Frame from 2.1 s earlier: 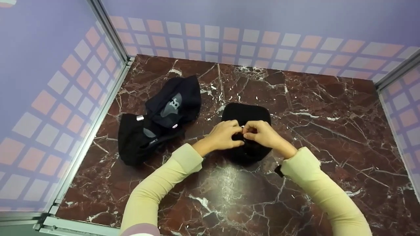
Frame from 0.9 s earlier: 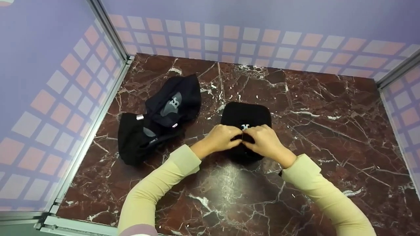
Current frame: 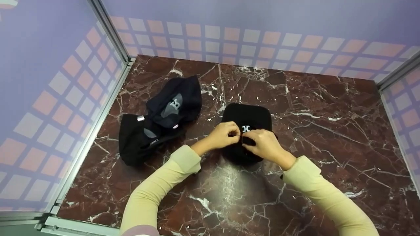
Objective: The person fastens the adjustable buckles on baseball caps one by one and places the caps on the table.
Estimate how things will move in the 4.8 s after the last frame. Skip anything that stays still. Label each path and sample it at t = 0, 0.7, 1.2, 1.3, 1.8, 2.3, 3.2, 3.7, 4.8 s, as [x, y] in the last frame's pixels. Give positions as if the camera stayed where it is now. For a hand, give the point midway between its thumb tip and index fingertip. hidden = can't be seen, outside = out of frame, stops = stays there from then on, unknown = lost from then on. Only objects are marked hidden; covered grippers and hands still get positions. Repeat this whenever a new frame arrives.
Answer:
left hand: [235, 135] [228, 133] [226, 132] [225, 131] [224, 130] [225, 130] [221, 131] [221, 128] [217, 127]
right hand: [241, 138] [242, 137] [241, 137] [240, 137] [240, 137] [240, 137] [241, 138] [258, 142] [274, 140]

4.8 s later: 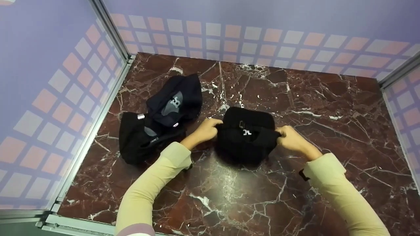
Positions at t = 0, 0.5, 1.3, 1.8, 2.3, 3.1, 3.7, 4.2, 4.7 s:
black baseball cap with white X logo: [247, 136] [250, 132] [253, 116] [250, 125] [243, 131] stops
left hand: [217, 125] [218, 117] [220, 98] [225, 103] [219, 111] [218, 113] [220, 109] [222, 107] [222, 106]
right hand: [274, 138] [279, 128] [282, 110] [275, 107] [267, 110] [263, 124] [262, 113] [258, 106] [247, 103]

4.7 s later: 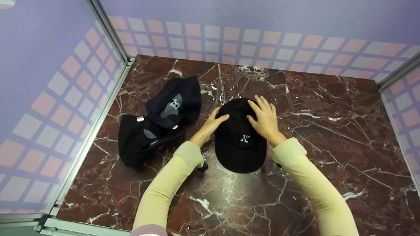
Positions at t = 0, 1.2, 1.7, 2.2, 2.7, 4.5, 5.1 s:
black baseball cap with white X logo: [241, 135] [242, 140] [241, 149] [240, 154] [240, 154] [239, 154] [240, 151]
left hand: [221, 108] [230, 112] [230, 117] [230, 120] [225, 121] [222, 119] [220, 117]
right hand: [246, 105] [247, 108] [246, 115] [245, 120] [251, 125] [263, 125] [262, 116]

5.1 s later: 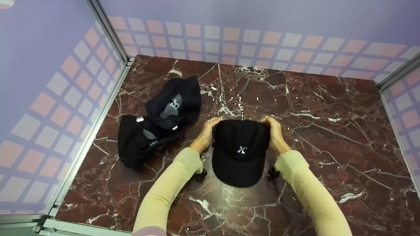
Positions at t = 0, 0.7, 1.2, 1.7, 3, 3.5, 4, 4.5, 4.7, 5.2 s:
black baseball cap with white X logo: [240, 151] [240, 152] [240, 150] [238, 137] [237, 125] [235, 115] [234, 107] [232, 101] [231, 99] [231, 96]
left hand: [220, 118] [219, 129] [225, 135] [223, 125] [226, 139] [226, 130] [224, 122] [222, 117] [222, 115] [221, 111]
right hand: [262, 117] [265, 129] [260, 131] [257, 121] [246, 141] [245, 132] [245, 124] [242, 121] stops

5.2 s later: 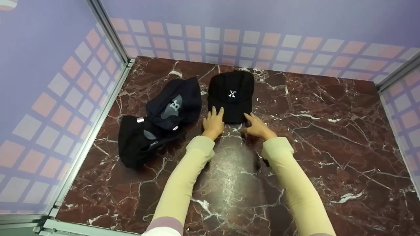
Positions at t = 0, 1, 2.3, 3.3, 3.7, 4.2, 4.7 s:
navy baseball cap with white B logo: [174, 105] [174, 105] [174, 105] [198, 112] [211, 118] [219, 125] [230, 130]
left hand: [221, 112] [221, 104] [186, 91] [214, 108] [227, 117] [237, 129] [250, 141]
right hand: [242, 119] [244, 122] [244, 123] [244, 123] [244, 122] [248, 118] [251, 112]

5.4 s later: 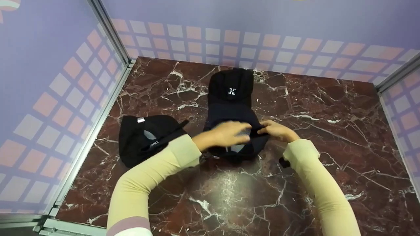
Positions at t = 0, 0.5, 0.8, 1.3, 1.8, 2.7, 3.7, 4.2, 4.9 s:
navy baseball cap with white B logo: [236, 131] [244, 132] [249, 131] [249, 130] [250, 130] [249, 129] [253, 130] stops
left hand: [247, 130] [224, 113] [226, 119] [226, 116] [226, 118] [220, 125] [225, 112] [226, 121] [234, 124]
right hand: [252, 128] [262, 126] [265, 127] [269, 123] [271, 118] [275, 129] [274, 125] [269, 124] [254, 127]

